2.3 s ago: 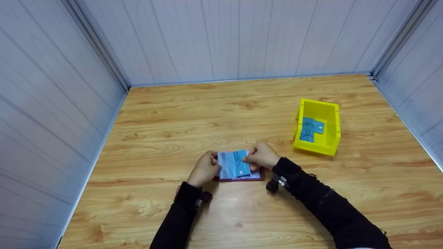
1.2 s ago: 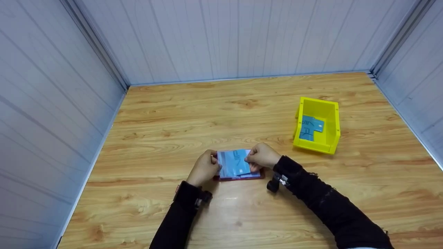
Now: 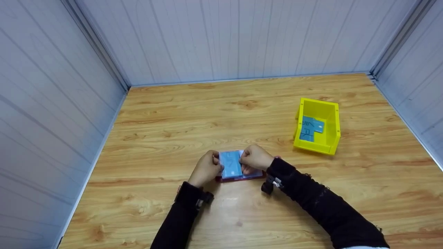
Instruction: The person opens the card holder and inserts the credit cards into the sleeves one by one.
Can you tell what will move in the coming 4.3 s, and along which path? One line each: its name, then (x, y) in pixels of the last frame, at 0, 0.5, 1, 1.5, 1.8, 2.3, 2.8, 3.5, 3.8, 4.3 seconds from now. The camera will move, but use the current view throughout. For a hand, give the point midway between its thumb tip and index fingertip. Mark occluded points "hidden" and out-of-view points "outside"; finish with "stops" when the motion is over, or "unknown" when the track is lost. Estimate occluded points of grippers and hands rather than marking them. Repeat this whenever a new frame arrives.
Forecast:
left hand: (219, 160) (219, 160) (220, 163) (227, 159) (233, 164) stops
right hand: (238, 163) (235, 164) (238, 163) (238, 161) (242, 158) (260, 137) (296, 108) (307, 114) (305, 119) (306, 127)

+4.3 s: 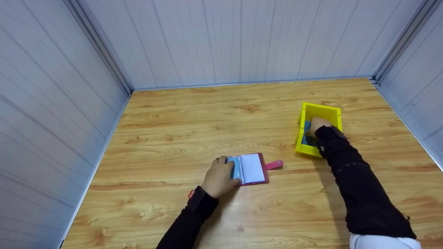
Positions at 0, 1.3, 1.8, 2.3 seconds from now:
right hand: (308, 132) (312, 130) (314, 123) unknown

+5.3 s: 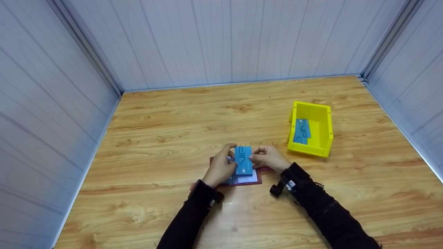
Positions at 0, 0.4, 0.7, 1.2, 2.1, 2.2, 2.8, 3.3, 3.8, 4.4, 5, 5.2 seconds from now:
blue VIP card: (244, 160) (230, 159) (228, 162) (228, 163) (232, 170) (233, 170) (240, 169) (244, 169) stops
left hand: (233, 153) (221, 151) (218, 153) (218, 154) (222, 162) (222, 162) (229, 162) (234, 164) (232, 167) (230, 166) (227, 173) (227, 173)

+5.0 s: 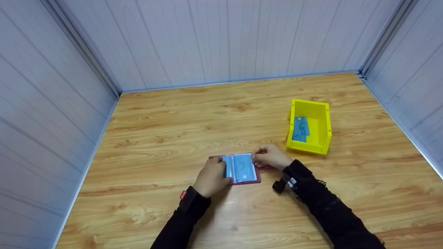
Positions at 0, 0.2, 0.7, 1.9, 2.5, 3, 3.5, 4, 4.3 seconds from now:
blue VIP card: (301, 127) (301, 127) (301, 127) (300, 127) (297, 125) (297, 124) (299, 123) (301, 114) hidden
right hand: (250, 157) (251, 155) (267, 128) (298, 122) (298, 125) (298, 130) (302, 124) (304, 109) unknown

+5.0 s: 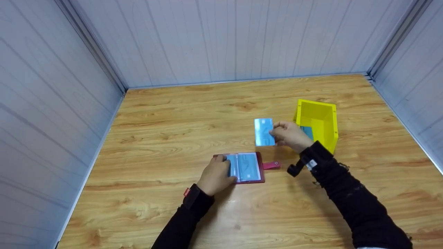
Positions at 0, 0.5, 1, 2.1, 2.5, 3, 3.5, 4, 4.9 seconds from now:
blue VIP card: (248, 167) (248, 167) (248, 167) (251, 167) (249, 164) (236, 160) hidden hidden hidden
blue VIP card: (264, 132) (257, 152) (260, 152) (261, 152) (263, 150) (262, 151) (259, 151) (253, 152) (245, 165)
left hand: (230, 171) (230, 171) (231, 169) (248, 169) (249, 166) (230, 155) (218, 158) stops
right hand: (269, 130) (261, 148) (262, 149) (263, 149) (264, 148) (263, 148) (261, 149) (255, 149) (248, 161)

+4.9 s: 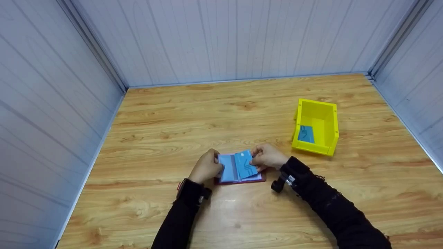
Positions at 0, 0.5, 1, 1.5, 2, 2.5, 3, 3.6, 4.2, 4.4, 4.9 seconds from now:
blue VIP card: (246, 164) (246, 166) (246, 166) (241, 165) (237, 166) (232, 166) stops
left hand: (219, 160) (218, 161) (219, 160) (219, 160) (218, 161) (219, 159) (220, 159) (221, 160) (227, 162) (231, 165) (231, 165)
right hand: (248, 160) (249, 161) (248, 161) (244, 162) (241, 162) (237, 164) (236, 164) (243, 162) (271, 129) (286, 117) (299, 115)

